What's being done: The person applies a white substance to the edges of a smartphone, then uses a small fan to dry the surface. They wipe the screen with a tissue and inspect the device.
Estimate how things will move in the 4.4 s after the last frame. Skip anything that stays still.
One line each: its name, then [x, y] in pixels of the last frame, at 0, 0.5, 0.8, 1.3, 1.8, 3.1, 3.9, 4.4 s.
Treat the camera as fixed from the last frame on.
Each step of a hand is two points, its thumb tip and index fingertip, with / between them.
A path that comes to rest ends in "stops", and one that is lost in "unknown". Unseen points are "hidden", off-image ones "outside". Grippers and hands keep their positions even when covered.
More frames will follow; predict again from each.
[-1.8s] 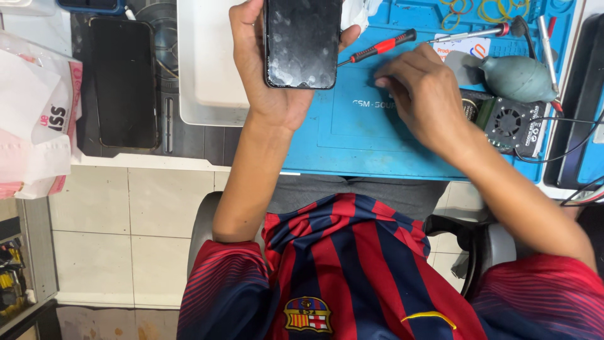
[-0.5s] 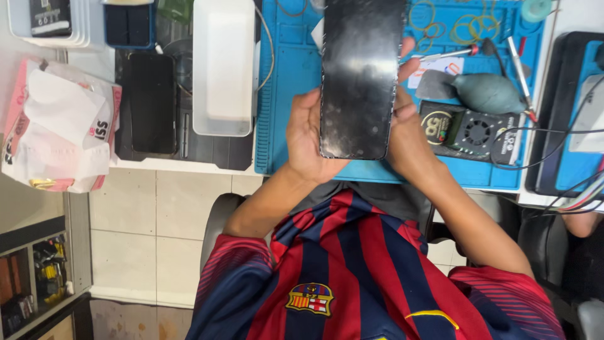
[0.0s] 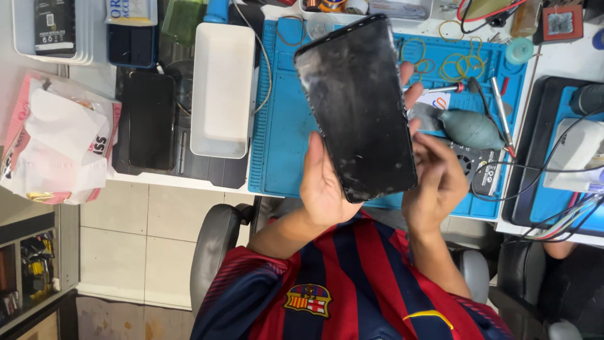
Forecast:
black smartphone with smudged screen: [357, 109] [329, 137] [354, 153] [369, 148] [375, 125] [384, 107] [381, 109] [372, 109]
small green and black fan: [464, 162] [464, 162] [464, 162] [464, 162] [454, 188] [399, 171] [373, 190] [377, 158]
left hand: [306, 131]/[372, 75] [266, 177]/[316, 116] [281, 159]/[336, 148] [321, 158]/[363, 145] [318, 139]/[363, 121] [328, 132]/[368, 109] [325, 135]/[366, 111] [321, 138]/[367, 132]
right hand: [440, 163]/[427, 132] [434, 159]/[385, 127] [434, 123]/[408, 93] [462, 164]/[500, 153] [438, 202]/[470, 169] [391, 195]/[420, 132] [361, 214]/[387, 157] [364, 184]/[394, 124]

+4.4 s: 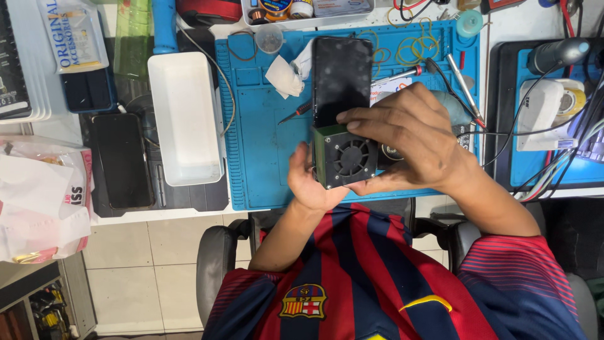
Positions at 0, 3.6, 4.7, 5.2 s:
black smartphone with smudged screen: [342, 104] [324, 120] [330, 114] [334, 116]
left hand: [299, 143]/[342, 128] [322, 160]/[345, 109] [331, 155]/[340, 111] [281, 132]/[337, 118]
right hand: [342, 184]/[355, 121] outside [361, 185]/[359, 115] [367, 157]/[380, 66]

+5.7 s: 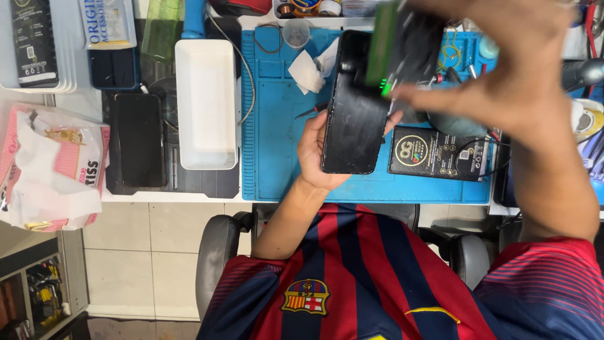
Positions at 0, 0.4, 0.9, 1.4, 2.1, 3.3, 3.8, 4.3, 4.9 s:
black smartphone with smudged screen: [360, 104] [356, 97] [356, 96] [360, 97] [369, 101] [341, 160] [338, 159] [336, 153] [340, 154]
small green and black fan: [406, 47] [365, 119] [379, 112] [392, 100] [404, 96] [399, 162] [381, 145] [354, 183] [382, 143]
left hand: [323, 113]/[357, 105] [319, 111]/[347, 102] [318, 105]/[352, 97] [322, 106]/[356, 96] [331, 106]/[362, 99] [306, 152]/[345, 157] [301, 155]/[338, 149] [297, 146]/[331, 142] [302, 148]/[337, 147]
right hand: [394, 83]/[417, 10] [370, 153]/[366, 82] [395, 145]/[376, 73] [399, 136]/[395, 61] [409, 136]/[421, 61] [373, 207]/[444, 127] [353, 174]/[407, 115] [330, 207]/[370, 149] [350, 173]/[406, 114]

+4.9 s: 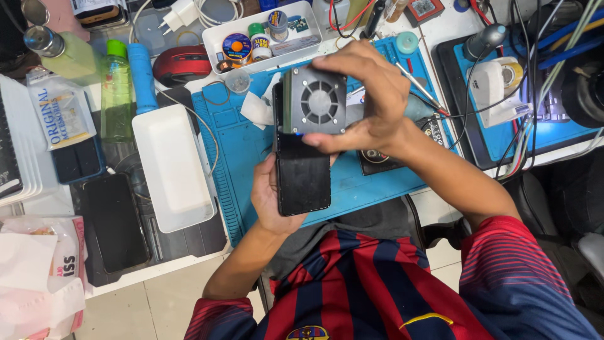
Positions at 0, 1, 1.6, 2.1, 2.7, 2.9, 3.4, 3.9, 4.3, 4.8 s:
black smartphone with smudged screen: [303, 149] [310, 154] [272, 139] [307, 147] [305, 146] [309, 139] [300, 142] [299, 146] [300, 146] [297, 141]
small green and black fan: [315, 101] [308, 108] [319, 193] [303, 143] [315, 147] [309, 184] [311, 213] [322, 181] [314, 211] [311, 211]
left hand: [268, 156]/[298, 143] [274, 158]/[309, 148] [244, 152]/[275, 111] [279, 160]/[309, 147] [278, 159]/[308, 145] [276, 159]/[308, 146] [267, 153]/[298, 137] [267, 154]/[297, 140] [267, 150]/[299, 136] [261, 152]/[291, 138]
right hand: [302, 141]/[320, 66] [302, 141]/[316, 63] [323, 223]/[320, 150] [300, 184]/[306, 104] [318, 182]/[324, 111] [312, 219]/[312, 147] [320, 245]/[320, 187] [313, 218]/[322, 155] [315, 238]/[312, 184] [324, 239]/[319, 178]

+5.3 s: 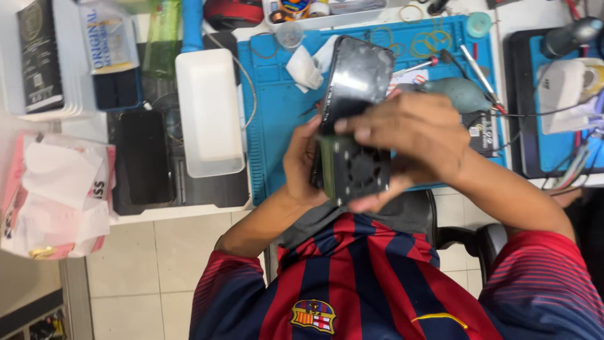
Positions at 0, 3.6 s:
black smartphone with smudged screen: [351, 106] [346, 117]
left hand: [315, 127]/[342, 114] [312, 119]/[353, 106]

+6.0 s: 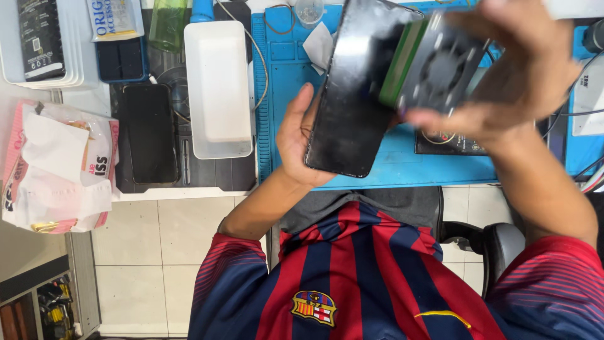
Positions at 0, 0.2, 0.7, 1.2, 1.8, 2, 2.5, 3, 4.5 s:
black smartphone with smudged screen: [361, 87] [360, 82] [373, 96] [374, 98] [374, 100] [380, 89] [274, 75] [360, 176] [343, 191]
small green and black fan: [434, 66] [382, 168] [402, 90] [394, 119] [383, 153] [380, 164] [383, 84] [335, 102] [325, 98]
left hand: [310, 85]/[373, 72] [305, 85]/[373, 69] [327, 98]/[372, 89] [327, 100]/[368, 88] [329, 108]/[371, 96] [328, 105]/[364, 100] [233, 76]/[277, 28] [305, 166]/[364, 129] [306, 178]/[378, 155]
right hand: [397, 114]/[490, 12] [374, 198]/[414, 124] [371, 139]/[426, 47] unknown

